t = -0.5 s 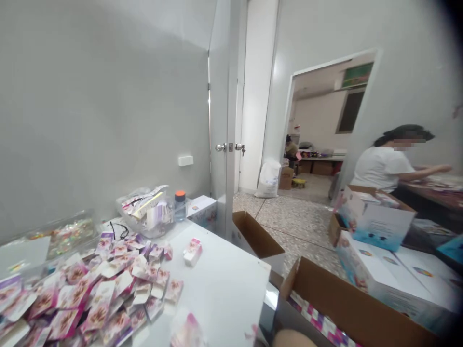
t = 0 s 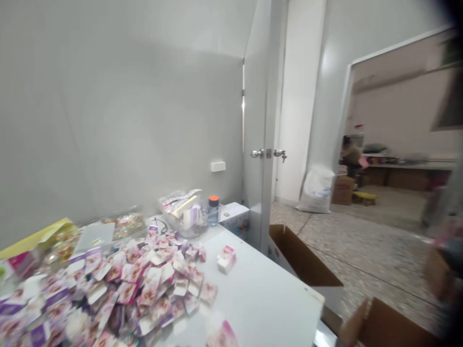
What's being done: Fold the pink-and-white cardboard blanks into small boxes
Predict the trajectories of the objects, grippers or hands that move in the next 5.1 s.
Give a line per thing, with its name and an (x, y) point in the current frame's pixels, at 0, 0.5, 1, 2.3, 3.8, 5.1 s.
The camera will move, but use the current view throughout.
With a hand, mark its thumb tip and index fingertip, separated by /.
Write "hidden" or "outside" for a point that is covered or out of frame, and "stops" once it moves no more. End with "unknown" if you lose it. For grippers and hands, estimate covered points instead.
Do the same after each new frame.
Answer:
pink-and-white cardboard box blank: (222, 335) outside outside outside outside hidden

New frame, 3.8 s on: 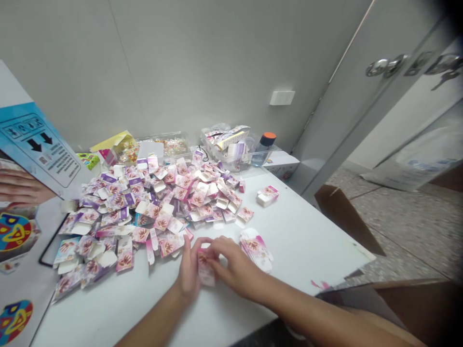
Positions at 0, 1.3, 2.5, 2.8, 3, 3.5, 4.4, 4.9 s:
pink-and-white cardboard box blank: (255, 249) (255, 249) (211, 258) (214, 271) (211, 274) (209, 273) (215, 281) hidden
left hand: (190, 236)/(213, 243) (204, 244)/(223, 254) (196, 241)/(212, 250) (203, 254)/(215, 261) (199, 258)/(210, 263) (194, 250)/(207, 250) (189, 240)/(216, 242) (198, 239)/(221, 254)
right hand: (207, 259)/(208, 264) (246, 284)/(226, 245) (207, 262)/(210, 266) (206, 261)/(207, 248) (201, 268)/(201, 268) (202, 268)/(197, 262) (203, 272)/(206, 280) (226, 223)/(217, 210)

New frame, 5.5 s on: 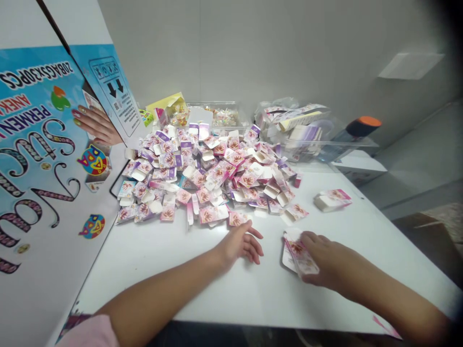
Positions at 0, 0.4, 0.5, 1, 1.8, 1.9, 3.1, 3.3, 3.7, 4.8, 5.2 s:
pink-and-white cardboard box blank: (300, 255) (297, 252) (298, 253) (270, 242) (263, 241) (263, 241) (266, 241) (265, 240) (257, 241) (251, 246) (262, 263)
left hand: (250, 220)/(261, 239) (250, 221)/(261, 241) (250, 221)/(261, 241) (252, 222)/(261, 240) (251, 220)/(257, 238) (252, 220)/(258, 238) (245, 215)/(258, 237) (244, 214)/(260, 236) (246, 218)/(274, 236) (235, 212)/(267, 235) (252, 227)/(276, 265)
right hand: (309, 271)/(300, 250) (310, 268)/(294, 251) (308, 266)/(295, 255) (288, 248)/(283, 253) (269, 264)/(263, 269) (269, 264)/(261, 268) (267, 264)/(257, 267) (264, 266)/(256, 269) (259, 273)/(254, 277) (251, 250)/(246, 234) (258, 259)/(270, 252)

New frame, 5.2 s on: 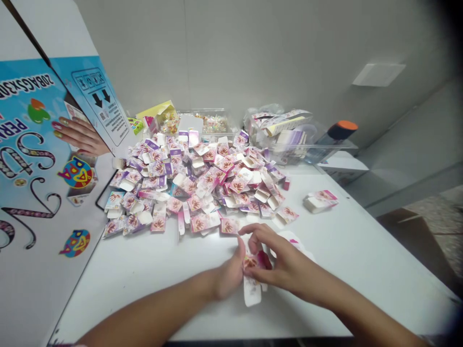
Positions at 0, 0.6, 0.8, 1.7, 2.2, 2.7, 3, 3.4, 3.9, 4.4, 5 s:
pink-and-white cardboard box blank: (253, 273) (248, 267) (247, 253) (238, 257) (240, 259) (244, 253) hidden hidden hidden hidden hidden
pink-and-white cardboard box blank: (297, 247) (297, 247) (297, 247) (297, 247) (297, 247) (297, 247) (297, 247) (294, 257) (286, 242) (251, 256) (253, 265)
left hand: (242, 235)/(268, 274) (241, 233)/(251, 265) (238, 223)/(256, 248) (234, 232)/(247, 249) (226, 221)/(251, 258) (228, 223)/(248, 229) (224, 222)/(237, 230) (232, 224)/(243, 237) (251, 239)/(257, 239) (251, 244)/(272, 254) (253, 258)/(266, 261)
right hand: (249, 269)/(261, 261) (249, 266)/(251, 276) (252, 249)/(254, 252) (248, 249)/(236, 242) (243, 239)/(244, 242) (255, 237)/(257, 239) (315, 202)/(303, 194) (308, 279)/(293, 253) (286, 258)/(292, 253) (255, 269)/(244, 241) (255, 274)/(250, 253)

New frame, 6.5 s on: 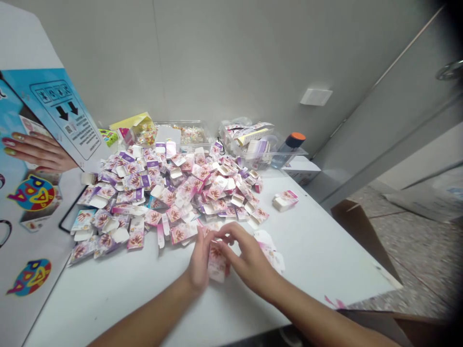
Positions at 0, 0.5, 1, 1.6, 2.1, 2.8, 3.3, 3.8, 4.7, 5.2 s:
pink-and-white cardboard box blank: (268, 252) (268, 252) (268, 252) (269, 255) (265, 262) (236, 252) (221, 251) (220, 254) (217, 262) (228, 255)
left hand: (201, 226)/(228, 237) (205, 228)/(229, 242) (219, 233)/(229, 241) (220, 234)/(230, 248) (221, 234)/(232, 249) (218, 246)/(243, 243) (223, 239)/(230, 243) (217, 232)/(226, 250) (207, 227)/(236, 244) (204, 226)/(232, 241)
right hand: (220, 244)/(217, 245) (221, 251)/(226, 259) (257, 223)/(249, 212) (271, 278)/(265, 260) (268, 284)/(257, 260) (226, 253)/(229, 240) (225, 251)/(226, 249) (225, 249)/(223, 243) (220, 244)/(215, 248) (229, 237)/(228, 236)

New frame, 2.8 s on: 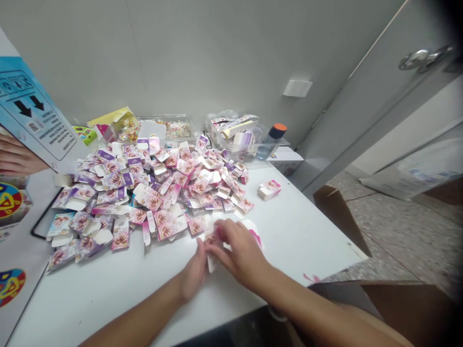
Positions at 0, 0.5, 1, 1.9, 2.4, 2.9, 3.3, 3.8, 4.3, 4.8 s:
pink-and-white cardboard box blank: (214, 243) (202, 242) (201, 247) (199, 254) (207, 246) hidden hidden hidden hidden hidden
pink-and-white cardboard box blank: (252, 236) (252, 236) (252, 236) (252, 236) (249, 243) (246, 248) (247, 239) (205, 253) (199, 257) (203, 249)
left hand: (200, 238)/(226, 234) (205, 231)/(213, 234) (201, 226)/(210, 241) (191, 221)/(221, 235) (188, 220)/(216, 232) (202, 224)/(217, 241) (205, 225)/(219, 243) (200, 221)/(221, 241) (197, 221)/(221, 236) (198, 222)/(209, 238)
right hand: (209, 244)/(212, 232) (207, 243)/(208, 241) (208, 240)/(206, 235) (202, 237)/(198, 241) (209, 229)/(209, 228) (260, 273)/(243, 239) (257, 249)/(259, 253) (208, 279)/(207, 283) (201, 258)/(199, 254) (210, 244)/(207, 236)

